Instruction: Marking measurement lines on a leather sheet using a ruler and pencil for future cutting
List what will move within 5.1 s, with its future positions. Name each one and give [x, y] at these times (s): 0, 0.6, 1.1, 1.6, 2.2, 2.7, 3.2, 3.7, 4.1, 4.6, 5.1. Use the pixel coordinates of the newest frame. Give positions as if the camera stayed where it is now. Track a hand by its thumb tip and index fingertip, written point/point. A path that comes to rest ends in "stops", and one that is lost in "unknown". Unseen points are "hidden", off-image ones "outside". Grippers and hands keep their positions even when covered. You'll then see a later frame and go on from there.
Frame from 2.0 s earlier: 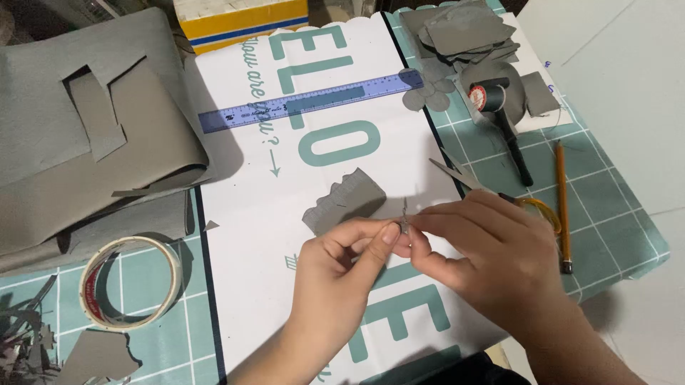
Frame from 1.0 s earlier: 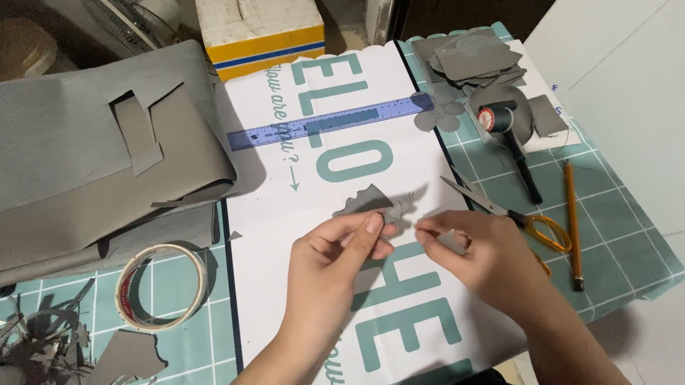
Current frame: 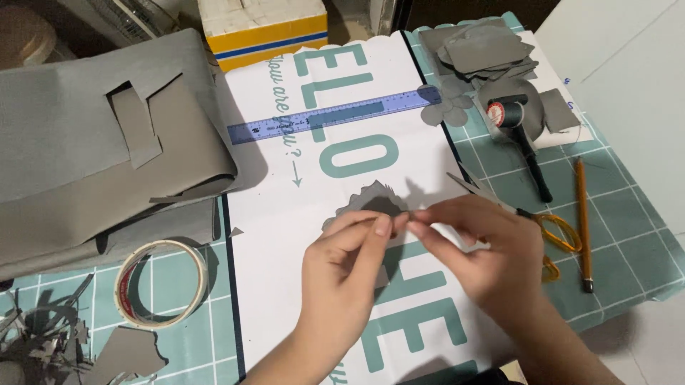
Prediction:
scalloped gray leather piece: [371, 200] [371, 200] [347, 210] [354, 206] [360, 199] [362, 202] [358, 204] [359, 217] stops
small fringed gray leather cutout: [404, 217] [364, 222] [362, 219] [365, 216] [364, 212] stops
left hand: [385, 224]/[410, 229] [326, 233]/[327, 217] [336, 257]/[331, 217] [352, 259]/[369, 233] [347, 247]/[358, 228] [340, 271]/[352, 234] [354, 254]/[363, 215] [425, 272]/[421, 222] [402, 299]/[395, 297] [378, 312]/[372, 286] [372, 304]/[365, 299]
right hand: [414, 223]/[421, 218] [384, 214]/[383, 217] [384, 213]/[387, 213] [376, 213]/[382, 217] [376, 214]/[400, 211] [384, 200]/[408, 206] [383, 192]/[415, 203] [428, 148]/[457, 164] [422, 160]/[453, 171] [419, 169]/[450, 179] [417, 176]/[445, 182]

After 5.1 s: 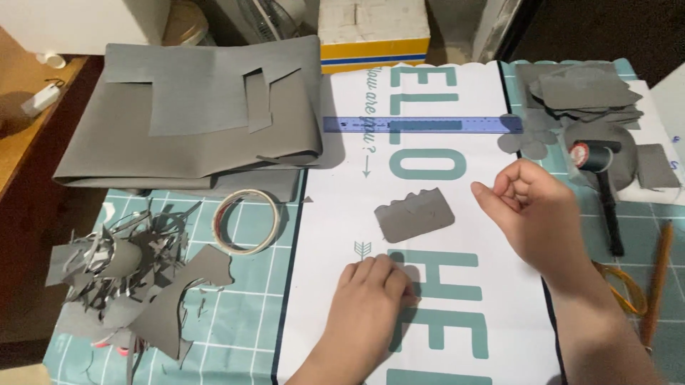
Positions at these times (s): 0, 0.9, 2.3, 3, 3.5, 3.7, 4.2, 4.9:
scalloped gray leather piece: [414, 216] [414, 216] [414, 216] [414, 216] [425, 204] [432, 198] [433, 199] [433, 204]
left hand: [405, 296]/[400, 288] [395, 294]/[402, 291] [226, 272]/[237, 252] [130, 285]/[136, 247] [407, 223]/[407, 189] [427, 215]/[396, 160] [416, 211]/[418, 197] [420, 215]/[434, 212]
right hand: [478, 190]/[504, 202] [470, 194]/[497, 207] [467, 199]/[492, 212] [445, 209]/[443, 198] [429, 223]/[438, 208] [439, 215]/[447, 205] [434, 215]/[447, 205] [431, 216]/[444, 210]

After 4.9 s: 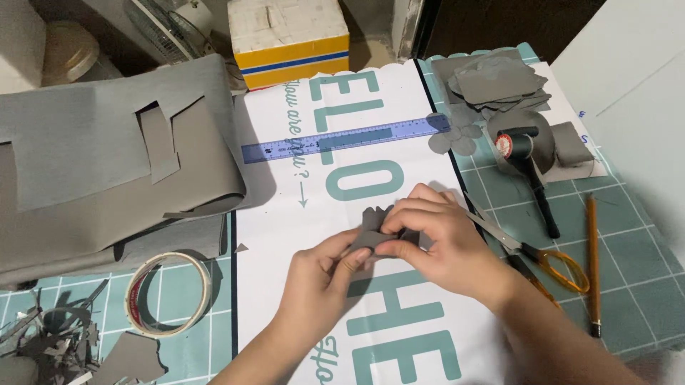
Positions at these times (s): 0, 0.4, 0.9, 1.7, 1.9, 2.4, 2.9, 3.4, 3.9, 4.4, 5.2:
scalloped gray leather piece: [375, 233] [366, 225] [367, 234] [372, 232] [365, 238] [361, 245] [359, 247] [359, 242] [353, 244] [358, 246] [359, 249]
left hand: [363, 249]/[378, 241] [342, 234]/[336, 197] [376, 259]/[362, 250] [376, 256]/[371, 250] [363, 247]/[363, 246] [359, 248]/[359, 253] [339, 235]/[342, 263] [330, 227]/[356, 240] [357, 260]/[348, 256] [349, 267]/[352, 255] [353, 268]/[356, 250]
right hand: [374, 250]/[387, 239] [385, 247]/[390, 227] [384, 234]/[385, 237] [383, 235]/[367, 207] [395, 232]/[387, 194] [512, 197]/[523, 197] [517, 200]/[521, 198] [505, 205]/[533, 189] [523, 194]/[527, 197] [510, 210]/[501, 207] [526, 206]/[518, 212]

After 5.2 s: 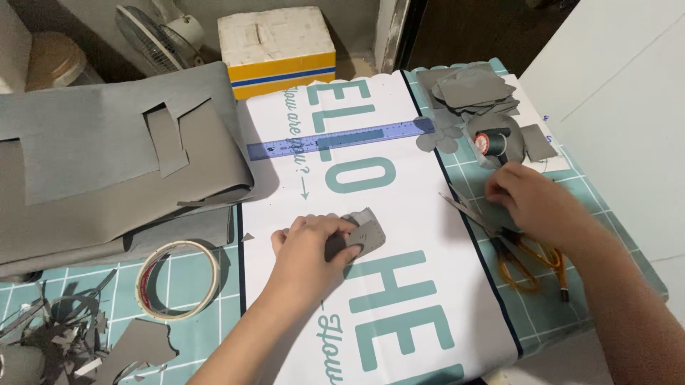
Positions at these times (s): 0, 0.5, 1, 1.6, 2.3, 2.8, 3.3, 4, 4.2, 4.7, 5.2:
scalloped gray leather piece: [359, 234] [350, 236] [355, 235] [363, 206] [369, 198] [364, 183] [364, 188] [366, 194] [363, 188] [368, 188] [361, 197]
left hand: [354, 251]/[356, 236] [349, 266]/[328, 223] [343, 267]/[340, 229] [341, 211]/[346, 206] [361, 231]/[346, 210] [358, 221]/[344, 199] [357, 223]/[344, 200] [345, 218]/[337, 201] [347, 221]/[340, 204] [351, 224]/[345, 202] [361, 226]/[354, 213]
right hand: [503, 195]/[497, 201] [469, 182]/[474, 179] [380, 236]/[384, 202] [387, 203]/[381, 193] [457, 157]/[418, 125] unknown

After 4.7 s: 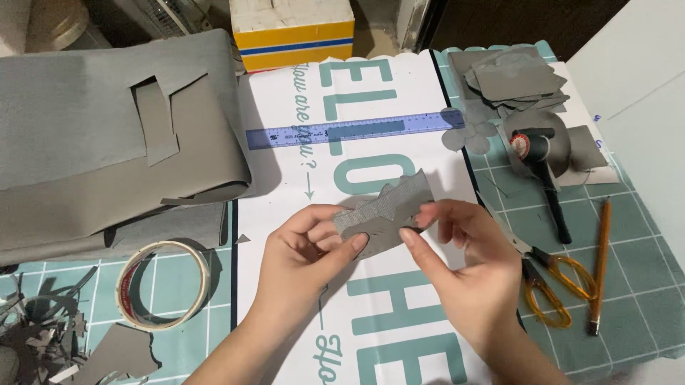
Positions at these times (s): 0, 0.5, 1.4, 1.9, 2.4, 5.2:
scalloped gray leather piece: [385, 214] [379, 227] [519, 62] [515, 73] stops
large folded gray leather sheet: [118, 142] [118, 142] [118, 142] [118, 142] [77, 139] outside
roll of white tape: [164, 284] [164, 284] [164, 284] [164, 284] [164, 284] [653, 252]
left hand: [359, 241]/[354, 214] [372, 246]/[365, 228] [340, 219]/[343, 204] [270, 184]/[277, 177] [162, 214]/[141, 167] outside
right hand: [413, 232]/[425, 219] [414, 236]/[423, 233] [546, 56]/[558, 55] outside/[423, 370] unknown

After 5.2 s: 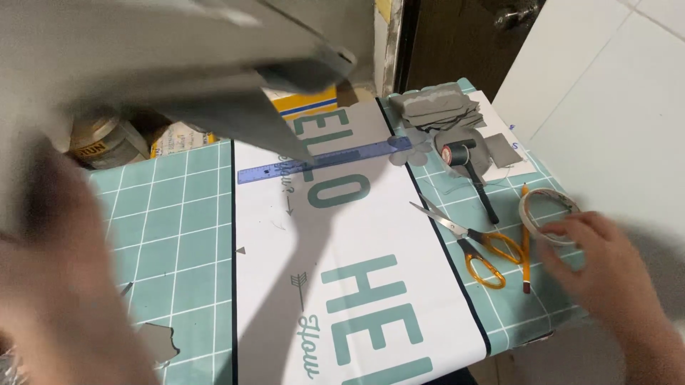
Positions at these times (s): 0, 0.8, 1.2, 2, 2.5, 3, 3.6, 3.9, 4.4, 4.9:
large folded gray leather sheet: [150, 64] [258, 250] [282, 246] [303, 241] stops
orange-handled scissors: [464, 235] [464, 235] [464, 237] [450, 244] stops
orange pencil: [526, 240] [526, 240] [526, 240] [526, 240] [498, 240] [498, 230] [469, 204] [474, 250] [469, 246] [474, 266]
left hand: outside [323, 305]/[290, 291] [359, 300]/[351, 293] [344, 283]/[389, 281] [212, 369]/[225, 365] [212, 363]/[218, 369] [195, 341]/[207, 359] [193, 339]/[208, 355] stops
right hand: [546, 250]/[549, 231] [482, 272]/[496, 254] [480, 267]/[499, 254] [518, 256]/[553, 279] [525, 272]/[542, 274] [530, 283]/[542, 283] [516, 258]/[513, 255] [484, 293]/[486, 298] [491, 289]/[510, 305] [493, 288]/[509, 304]

